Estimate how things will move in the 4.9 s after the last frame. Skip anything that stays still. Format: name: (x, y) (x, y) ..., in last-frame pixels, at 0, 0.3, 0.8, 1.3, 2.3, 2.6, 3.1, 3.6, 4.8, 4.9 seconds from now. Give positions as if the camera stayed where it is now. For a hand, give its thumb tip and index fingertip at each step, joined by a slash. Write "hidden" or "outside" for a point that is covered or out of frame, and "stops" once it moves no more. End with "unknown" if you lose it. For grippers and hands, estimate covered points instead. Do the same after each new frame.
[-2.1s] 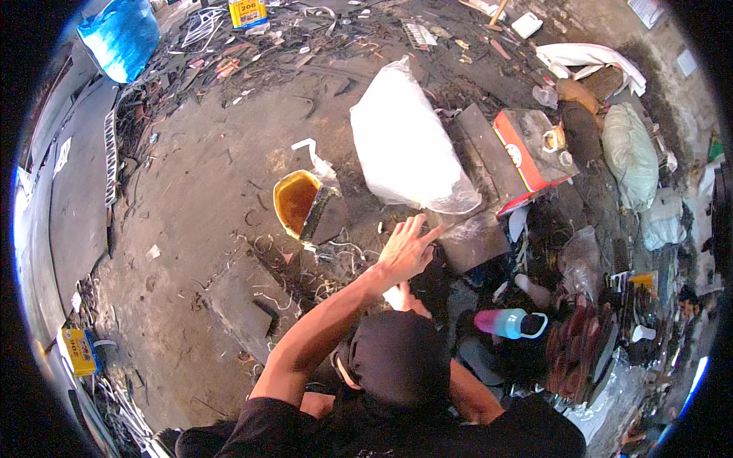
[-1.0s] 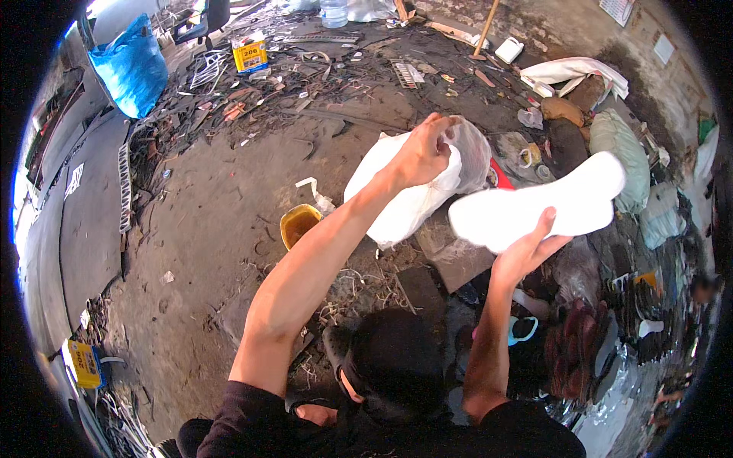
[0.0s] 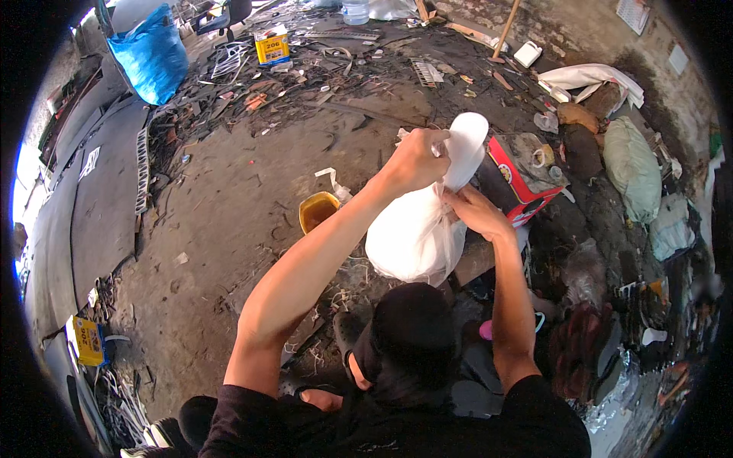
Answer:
plastic bag of white insoles: (416, 229) (410, 224) (408, 232) (409, 226) (410, 199) (414, 204) (420, 194) (134, 141) hidden hidden
left hand: (437, 161)/(449, 139) (422, 157)/(437, 129) (436, 168)/(453, 135) (432, 173)/(451, 148) (426, 216)/(418, 170) (410, 202)/(409, 186) (441, 156)/(437, 141) (53, 226)/(54, 207) unknown
right hand: (435, 185)/(435, 183) (443, 153)/(444, 144) (418, 186)/(425, 172) (426, 188)/(426, 183) (431, 198)/(434, 184) (430, 202)/(432, 187) (439, 145)/(438, 135) (380, 171)/(374, 158) (326, 280)/(310, 267) (325, 281)/(309, 268)

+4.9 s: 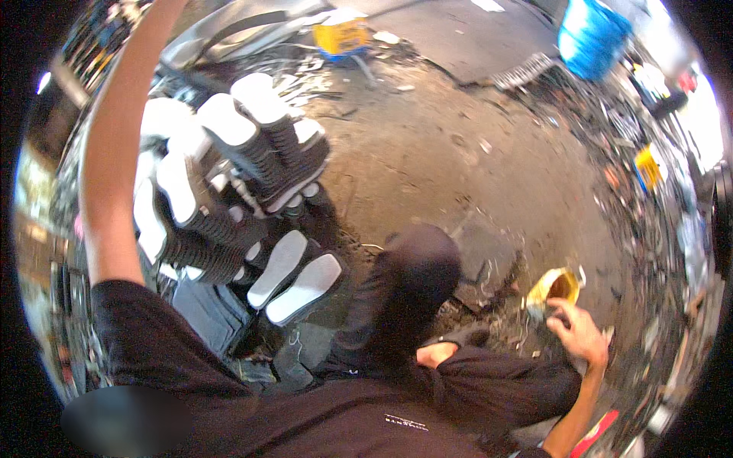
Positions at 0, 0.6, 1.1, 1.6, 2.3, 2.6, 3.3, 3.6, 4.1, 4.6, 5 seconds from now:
dark flat cover sheet: (558, 316) (558, 316) (558, 316) (552, 315) (626, 409) (622, 416) hidden hidden hidden hidden hidden
flat glue scraper: hidden (475, 265) (475, 265) (475, 265) (475, 265) (475, 265) (475, 265) (482, 270) (493, 277) (506, 294) (529, 294)
stack of white and black soles: (305, 290) (305, 290) hidden hidden hidden hidden hidden hidden (306, 288) (279, 304) (326, 260)
left hand: outside (429, 210)/(436, 203) (390, 252)/(396, 250) (429, 242)/(431, 240) (436, 202)/(437, 201) (437, 173)/(441, 170) (410, 234)/(411, 232) (353, 244)/(353, 240) (277, 308)/(259, 317) (276, 312)/(279, 309) (271, 310)/(279, 308)
right hand: (550, 326)/(552, 307) (586, 322)/(588, 303) (586, 287)/(589, 287) (559, 326)/(555, 328) (616, 423)/(615, 424) (614, 430)/(612, 432) (525, 322)/(529, 318) (467, 277)/(486, 256) (497, 281)/(503, 265) (500, 298)/(510, 283) (528, 296)/(535, 287)

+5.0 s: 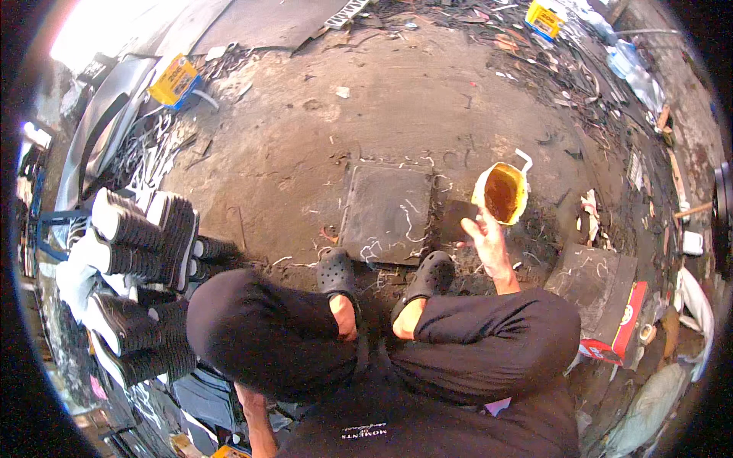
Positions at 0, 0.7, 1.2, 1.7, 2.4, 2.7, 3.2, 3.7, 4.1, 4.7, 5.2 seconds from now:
flat glue scraper: (460, 220) (513, 190) (526, 189) (425, 160) (384, 182) (406, 192) (400, 213) (384, 244) (372, 210) (391, 218) (500, 215)
stack of white and black soles: (254, 298) (281, 191) (285, 192) (291, 190) stops
white sole with black edge: hidden (278, 185) (286, 182) (392, 204) (390, 211) (390, 208) (390, 207) (392, 202) (390, 201) (393, 201) (413, 137)
left hand: (242, 366)/(250, 360) (269, 215)/(274, 214) (291, 224)/(270, 203) (391, 252)/(385, 219) (385, 266)/(386, 231) (382, 267)/(383, 232) (382, 263)/(382, 230) (369, 257)/(373, 231) (380, 256)/(373, 232) (359, 239)/(352, 222) (415, 174)/(391, 141)
right hand: (463, 221)/(471, 204) (518, 191)/(523, 182) (536, 194)/(538, 194) (430, 167)/(439, 164) (399, 183)/(385, 179) (424, 200)/(411, 188) (418, 216)/(408, 205) (400, 247)/(392, 236) (382, 203)/(376, 198) (406, 233)/(404, 221) (505, 233)/(508, 221)

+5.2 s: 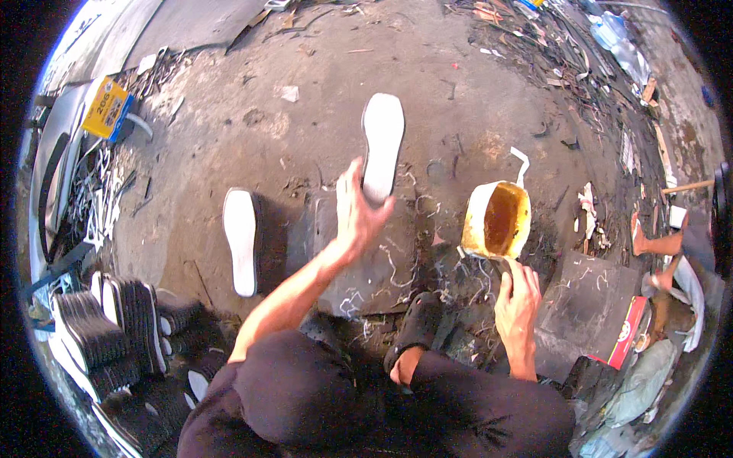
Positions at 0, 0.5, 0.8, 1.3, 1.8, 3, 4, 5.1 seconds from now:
flat glue scraper: (504, 266) (517, 208) (536, 221) (381, 233) (373, 200) hidden (495, 256) (537, 232)
white sole with black edge: (381, 149) (405, 73) stops
white sole with black edge: (239, 240) (239, 240) (233, 235) (368, 253) (370, 251) (366, 244) (357, 200) (380, 73)
left hand: (389, 199)/(354, 160) (306, 205)/(281, 176) (248, 269)/(220, 251) (375, 305)/(363, 267) (366, 311)/(359, 273) (364, 296)/(348, 262) (373, 251)/(336, 216) (251, 272)/(220, 253)
right hand: (506, 274)/(509, 257) (514, 207)/(518, 196) (533, 222)/(537, 216) (385, 225)/(393, 217) (381, 209)/(364, 203) (363, 213)/(351, 208) (505, 265)/(506, 249) (533, 230)/(531, 226)

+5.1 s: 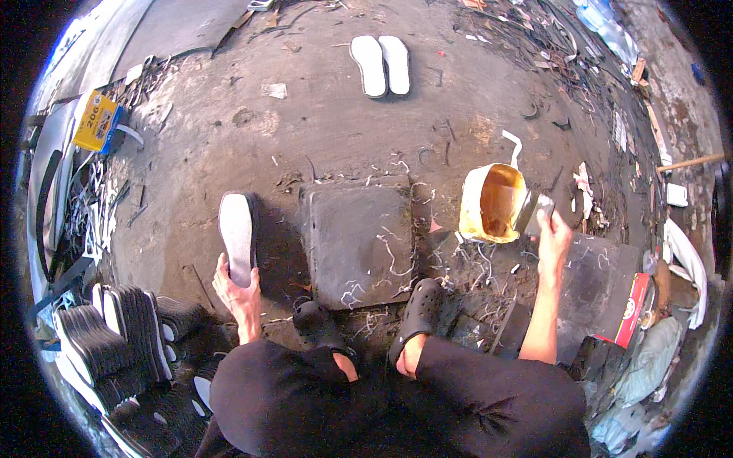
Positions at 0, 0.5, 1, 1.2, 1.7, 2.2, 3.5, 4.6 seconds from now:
flat glue scraper: (534, 214) (443, 212) (384, 212) (385, 207) (375, 203) (363, 188) (362, 199) (338, 231)
white sole with black edge: (237, 237) (242, 229) (361, 244) (357, 246) (359, 250) (359, 242) (359, 243) (357, 232)
left hand: (252, 273)/(219, 256) (272, 258)/(245, 245) (373, 289)/(358, 255) (366, 303)/(354, 267) (363, 305)/(355, 266) (365, 302)/(358, 262) (366, 300)/(358, 261) (362, 288)/(346, 260)
right hand: (530, 212)/(527, 209) (448, 205)/(443, 192) (383, 211)/(390, 203) (382, 209)/(388, 197) (391, 215)/(372, 208) (376, 191)/(365, 179) (376, 214)/(357, 208) (347, 222)/(337, 218)

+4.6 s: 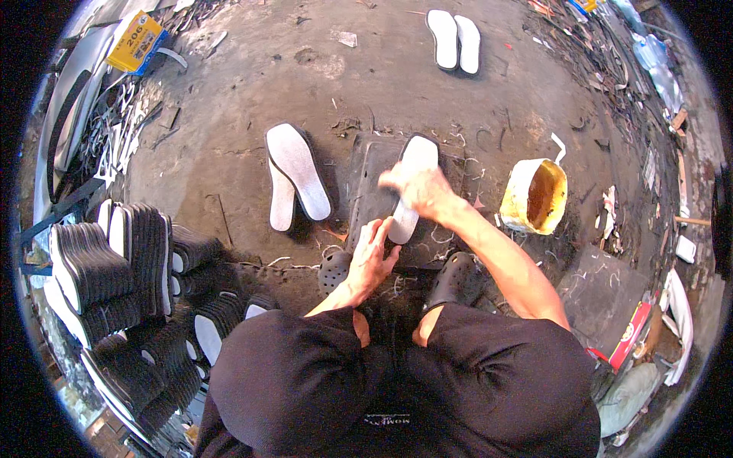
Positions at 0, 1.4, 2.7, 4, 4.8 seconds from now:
flat glue scraper: (389, 185) (542, 227) (428, 165) (428, 154) (399, 238)
white sole with black edge: (412, 189) (409, 26) (413, 33) stops
white sole with black edge: (298, 171) (298, 171) (398, 200) (408, 191) (406, 190)
left hand: (397, 249)/(389, 217) (426, 61)/(388, 34) (395, 261)/(394, 226) (395, 252)/(388, 216) (364, 232)/(355, 210)
right hand: (401, 179)/(390, 172) (548, 237)/(551, 223) (427, 167)/(433, 156) (428, 160)/(427, 148) (412, 243)/(401, 229)

